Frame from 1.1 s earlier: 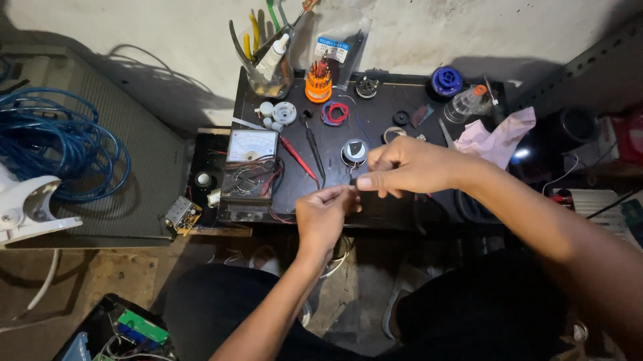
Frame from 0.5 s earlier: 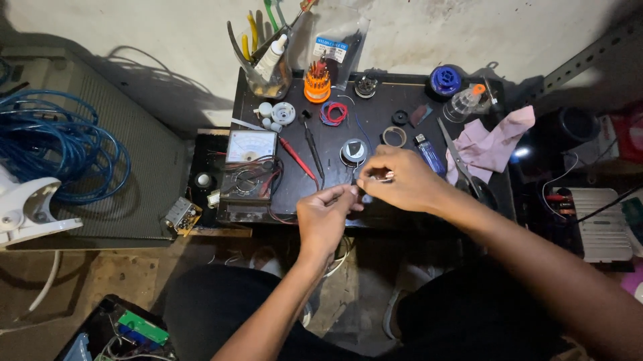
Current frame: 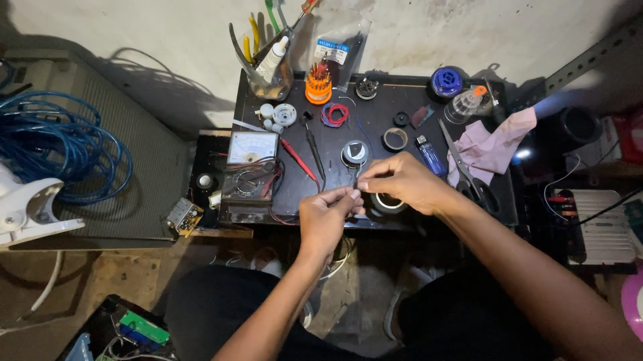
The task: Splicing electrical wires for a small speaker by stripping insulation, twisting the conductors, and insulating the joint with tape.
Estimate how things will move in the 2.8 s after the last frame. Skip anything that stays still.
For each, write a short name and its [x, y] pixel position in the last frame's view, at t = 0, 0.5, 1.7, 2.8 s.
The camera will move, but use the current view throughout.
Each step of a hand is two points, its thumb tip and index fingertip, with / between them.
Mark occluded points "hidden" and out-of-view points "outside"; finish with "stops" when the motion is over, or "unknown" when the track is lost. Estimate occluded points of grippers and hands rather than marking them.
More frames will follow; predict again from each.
black electrical tape roll: [387, 202] [387, 202] [387, 202] [372, 182]
left hand: [358, 192]/[357, 189] [340, 176]/[361, 189] [354, 184]/[364, 196] [350, 179]/[362, 193]
right hand: [362, 186]/[354, 179] [363, 184]/[358, 174] [360, 184]/[355, 178] [371, 204]/[369, 196]

